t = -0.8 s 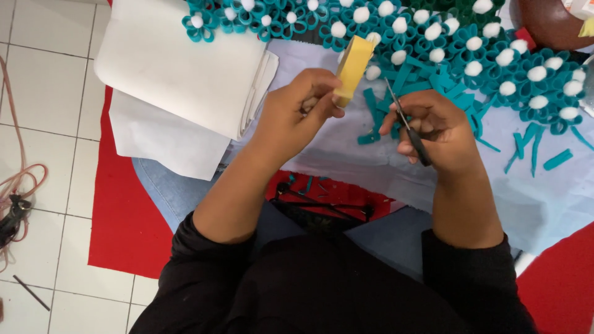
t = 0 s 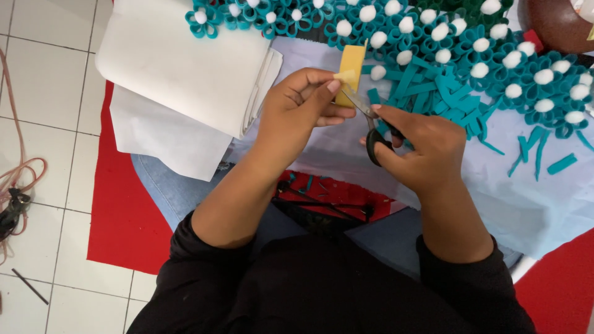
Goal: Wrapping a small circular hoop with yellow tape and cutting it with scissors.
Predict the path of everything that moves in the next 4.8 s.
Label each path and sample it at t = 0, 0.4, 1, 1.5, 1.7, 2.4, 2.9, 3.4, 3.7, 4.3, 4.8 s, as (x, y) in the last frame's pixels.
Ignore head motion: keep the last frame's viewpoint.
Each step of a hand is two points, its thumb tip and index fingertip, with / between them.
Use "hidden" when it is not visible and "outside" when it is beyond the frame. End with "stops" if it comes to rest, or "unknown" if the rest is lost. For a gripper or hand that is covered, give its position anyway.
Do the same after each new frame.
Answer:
yellow tape roll: (350, 74) (350, 73) (346, 56) (341, 50) (342, 49) (336, 44) (338, 45) (342, 48) stops
black-handled scissors: (370, 122) (369, 120) (368, 116) (367, 115) (366, 115) (367, 114) (368, 108) (367, 113) (373, 112) (367, 107) (368, 105)
left hand: (334, 84)/(341, 82) (333, 82)/(341, 79) (331, 80)/(338, 77) (336, 81)/(341, 75) (334, 79)/(339, 73) (327, 75)/(334, 71) (333, 77)/(340, 71) (330, 76)/(336, 72) (326, 74)/(333, 69) (333, 79)/(340, 72) (332, 78)/(340, 73)
right hand: (377, 133)/(374, 102) (379, 130)/(377, 102) (368, 126)/(378, 102) (371, 126)/(374, 100) (372, 126)/(371, 96) (368, 125)/(373, 95) (373, 120)/(375, 93) (354, 131)/(368, 101) (364, 128)/(375, 100) (374, 119)/(374, 90) (374, 115)/(375, 91)

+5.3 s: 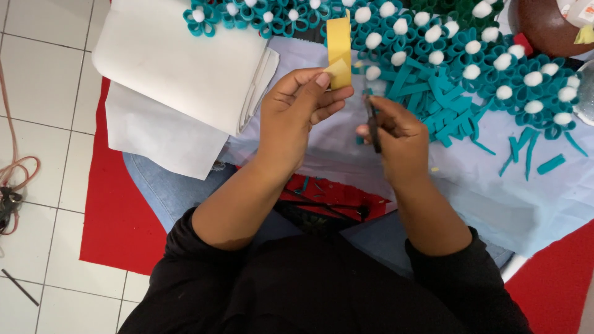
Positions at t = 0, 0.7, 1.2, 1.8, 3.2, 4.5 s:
yellow tape roll: (339, 52) (323, 35) (321, 34) (317, 40) (367, 94) (360, 89)
black-handled scissors: (371, 116) (377, 128) (382, 132) (378, 138) (414, 131) (422, 135)
left hand: (323, 77)/(330, 71) (327, 85)/(328, 63) (332, 92)/(332, 65) (336, 96)/(329, 62) (362, 133)/(372, 92) (354, 125)/(375, 119)
right hand: (356, 131)/(371, 101) (383, 137)/(385, 114) (378, 154)/(379, 122) (381, 148)/(365, 132) (385, 123)/(413, 123) (380, 136)/(431, 122)

